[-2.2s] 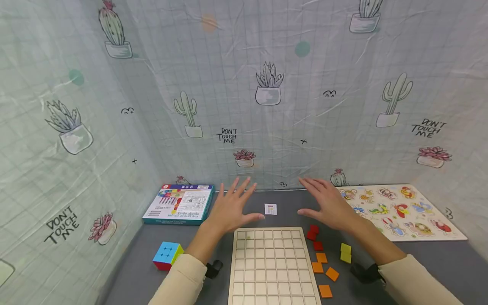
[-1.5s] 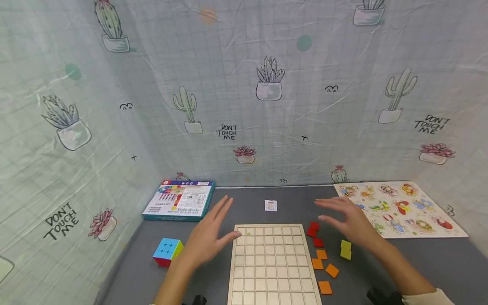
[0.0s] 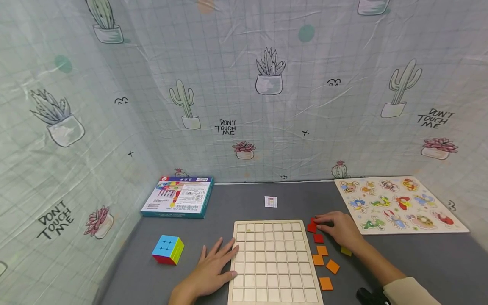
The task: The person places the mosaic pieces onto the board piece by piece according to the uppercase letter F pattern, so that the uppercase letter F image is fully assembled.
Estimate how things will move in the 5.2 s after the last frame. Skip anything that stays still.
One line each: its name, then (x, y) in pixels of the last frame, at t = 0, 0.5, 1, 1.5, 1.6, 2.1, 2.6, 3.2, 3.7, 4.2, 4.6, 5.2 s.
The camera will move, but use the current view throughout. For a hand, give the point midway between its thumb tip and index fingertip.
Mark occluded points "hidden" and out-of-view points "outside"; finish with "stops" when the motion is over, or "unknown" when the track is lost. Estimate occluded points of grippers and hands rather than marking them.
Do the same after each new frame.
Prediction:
red square mosaic tile: (313, 222) (314, 222) (301, 202) (273, 206) (270, 210) (260, 227) (258, 235) stops
right hand: (315, 225) (315, 224) (303, 206) (274, 211) (271, 214) (258, 230) (256, 238) (257, 239) (258, 239) (259, 237) (273, 225) (306, 233)

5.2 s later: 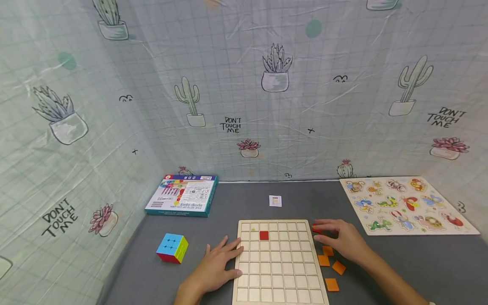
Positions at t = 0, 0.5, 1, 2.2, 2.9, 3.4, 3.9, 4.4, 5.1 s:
red square mosaic tile: (316, 230) (316, 228) (316, 228) (309, 223) (291, 226) (282, 230) (277, 235) stops
right hand: (312, 233) (314, 234) (314, 231) (309, 226) (291, 229) (281, 232) (276, 236) (274, 237) (272, 238)

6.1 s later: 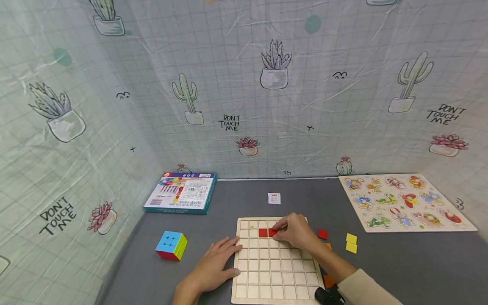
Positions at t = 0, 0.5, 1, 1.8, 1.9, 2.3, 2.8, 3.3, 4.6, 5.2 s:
red square mosaic tile: (323, 234) (323, 234) (323, 234) (323, 234) (323, 234) (323, 234) (322, 234) (322, 234) (290, 231) (282, 232)
right hand: (272, 235) (272, 236) (273, 236) (307, 220) (312, 222) (317, 234) (319, 238) (319, 237) (289, 233) (280, 234)

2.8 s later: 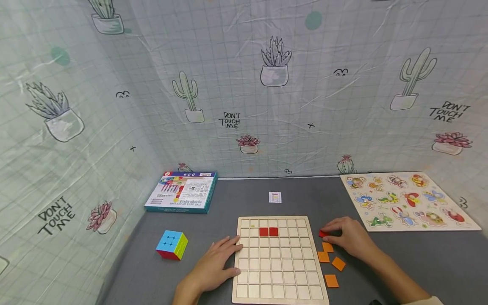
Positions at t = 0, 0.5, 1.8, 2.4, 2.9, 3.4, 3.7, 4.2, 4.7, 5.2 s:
red square mosaic tile: (323, 233) (323, 233) (291, 231) (282, 232) stops
right hand: (320, 237) (320, 237) (289, 232) (281, 233) (282, 234) (282, 233) (282, 233) (302, 226) (324, 239) (326, 251)

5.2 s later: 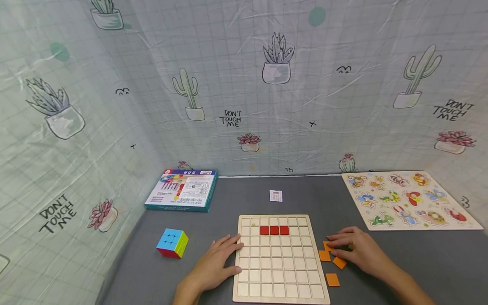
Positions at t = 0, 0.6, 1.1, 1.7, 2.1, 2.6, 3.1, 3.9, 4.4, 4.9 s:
orange square mosaic tile: (327, 246) (327, 245) (325, 235) (307, 231) (289, 241) (273, 241) (265, 240) stops
right hand: (327, 250) (327, 249) (326, 241) (306, 236) (287, 243) (271, 244) (263, 243) (263, 243) (263, 244) (272, 237)

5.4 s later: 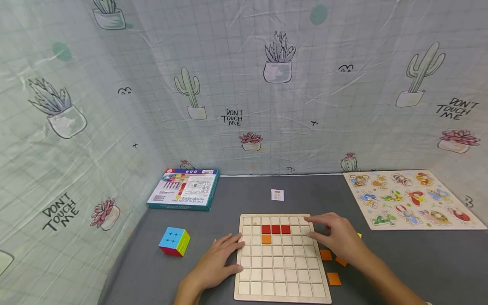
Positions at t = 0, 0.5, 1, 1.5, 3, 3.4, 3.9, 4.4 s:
orange square mosaic tile: (326, 255) (326, 255) (326, 255) (325, 255) (291, 251) (274, 249) (267, 248) (266, 249)
right hand: (306, 228) (322, 243) (323, 260) (326, 259) (290, 255) (272, 252) (265, 252) (265, 253)

